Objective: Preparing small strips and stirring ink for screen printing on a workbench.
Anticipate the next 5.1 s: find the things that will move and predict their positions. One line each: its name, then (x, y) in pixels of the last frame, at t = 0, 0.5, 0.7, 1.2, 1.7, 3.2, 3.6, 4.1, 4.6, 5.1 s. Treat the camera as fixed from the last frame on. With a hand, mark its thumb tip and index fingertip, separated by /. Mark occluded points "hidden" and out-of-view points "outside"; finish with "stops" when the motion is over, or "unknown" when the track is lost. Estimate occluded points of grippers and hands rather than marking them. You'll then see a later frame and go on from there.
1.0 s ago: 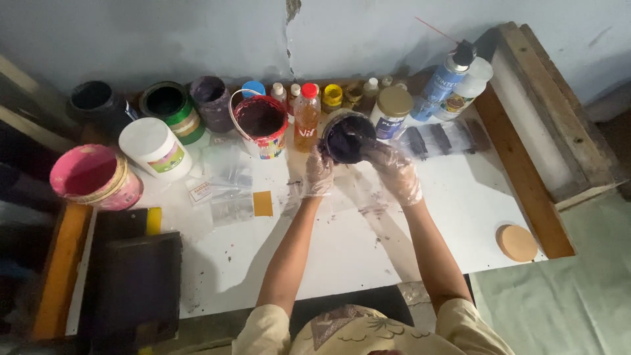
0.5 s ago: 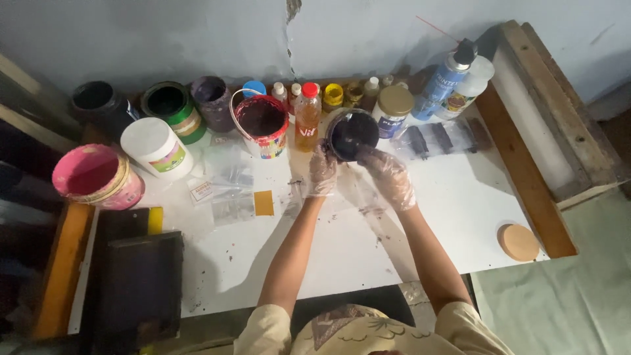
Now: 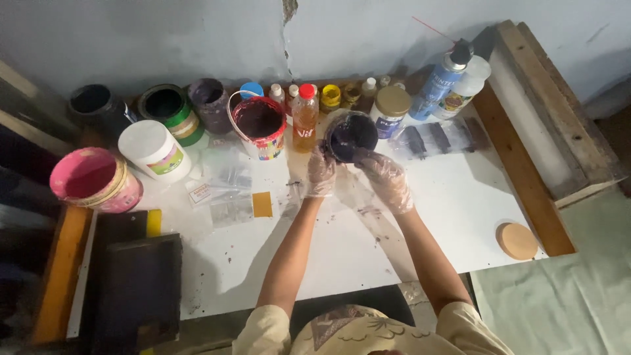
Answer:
ink-stained stirring spatula: (356, 151) (364, 141) (370, 145) (367, 149) (367, 149) (361, 153) (360, 152) (362, 153) (362, 149) (364, 148)
left hand: (331, 156)/(323, 142) (335, 155)/(330, 143) (337, 155)/(333, 144) (343, 157)/(337, 147) (329, 158)/(313, 144) (340, 155)/(318, 141) (335, 154)/(315, 141) (341, 158)/(323, 140) stops
right hand: (357, 162)/(358, 157) (367, 158)/(368, 153) (371, 156)/(371, 152) (366, 161)/(366, 158) (376, 159)/(375, 156) (361, 169)/(357, 165) (364, 163)/(364, 159) (368, 157)/(367, 153) (366, 150)/(367, 148) (371, 151)/(366, 150)

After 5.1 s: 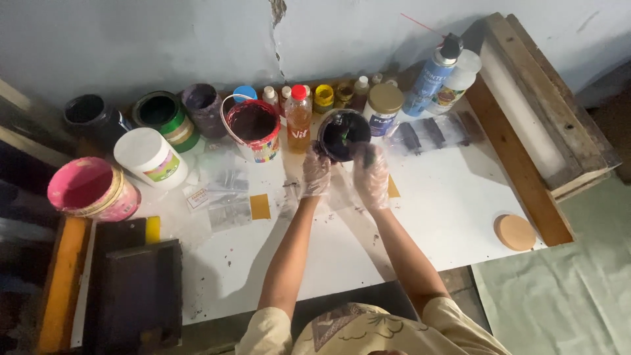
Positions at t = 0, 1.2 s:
right hand: (360, 148)/(354, 147) (372, 158)/(368, 151)

